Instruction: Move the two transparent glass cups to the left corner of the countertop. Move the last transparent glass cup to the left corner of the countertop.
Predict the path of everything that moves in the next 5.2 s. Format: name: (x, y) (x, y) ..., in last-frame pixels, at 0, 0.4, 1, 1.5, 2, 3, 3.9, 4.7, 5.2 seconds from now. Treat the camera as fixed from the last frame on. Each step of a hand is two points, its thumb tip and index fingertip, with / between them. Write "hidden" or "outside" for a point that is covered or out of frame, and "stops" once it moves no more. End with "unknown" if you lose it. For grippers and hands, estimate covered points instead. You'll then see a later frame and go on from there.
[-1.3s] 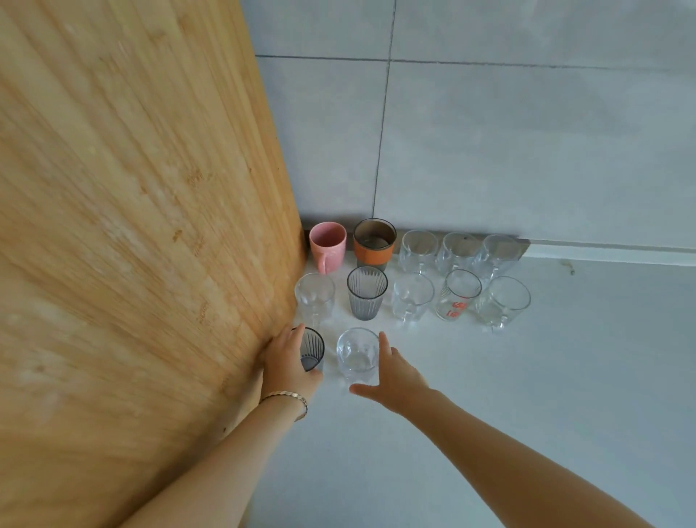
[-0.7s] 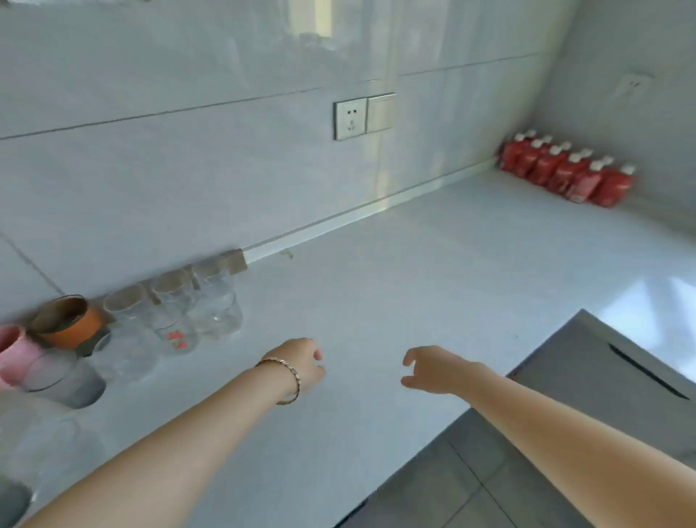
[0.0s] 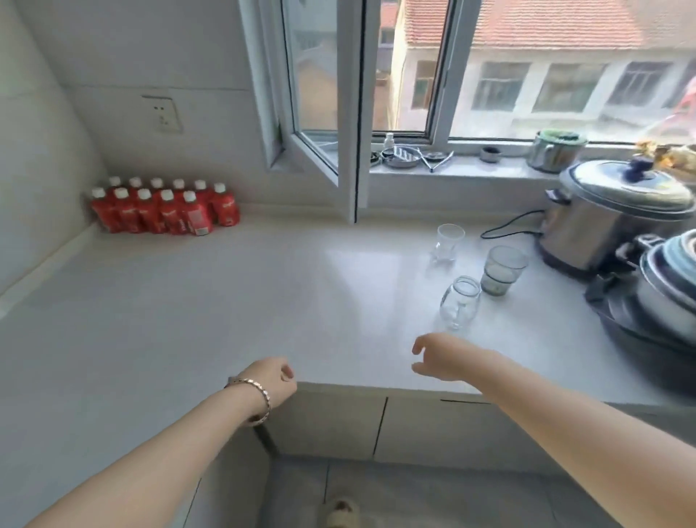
clear jar-shaped glass mug: (460, 303) (460, 303) (460, 297) (420, 319) outside hidden hidden hidden hidden
gray tiered glass tumbler: (502, 270) (502, 270) (497, 264) (476, 277) (317, 484) hidden hidden hidden hidden
left hand: (291, 380)/(293, 377) (432, 297)/(423, 279) (482, 292)/(457, 277) (442, 305)/(408, 297) outside unknown
right hand: (412, 363)/(412, 349) (503, 301)/(505, 298) (490, 269)/(497, 241) (477, 285)/(462, 251) outside/(265, 449) unknown

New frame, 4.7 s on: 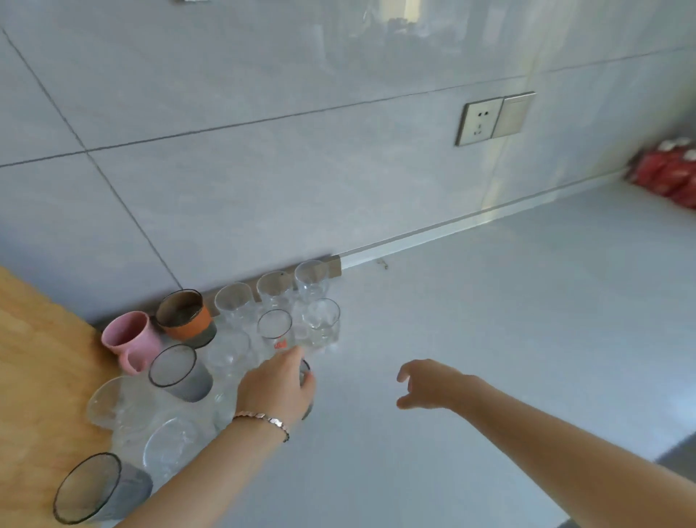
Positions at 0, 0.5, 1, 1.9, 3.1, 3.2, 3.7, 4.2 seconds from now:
gray tiered glass tumbler: (301, 389) hidden hidden hidden (284, 392) stops
small clear glass cup with handle: outside outside outside outside outside outside (430, 418) (331, 367)
left hand: (310, 363)/(306, 348) outside outside outside outside outside outside (239, 479)/(239, 482)
right hand: (398, 401)/(397, 378) outside outside outside outside outside/(687, 485) (446, 455)/(415, 390) (329, 390)/(329, 340)

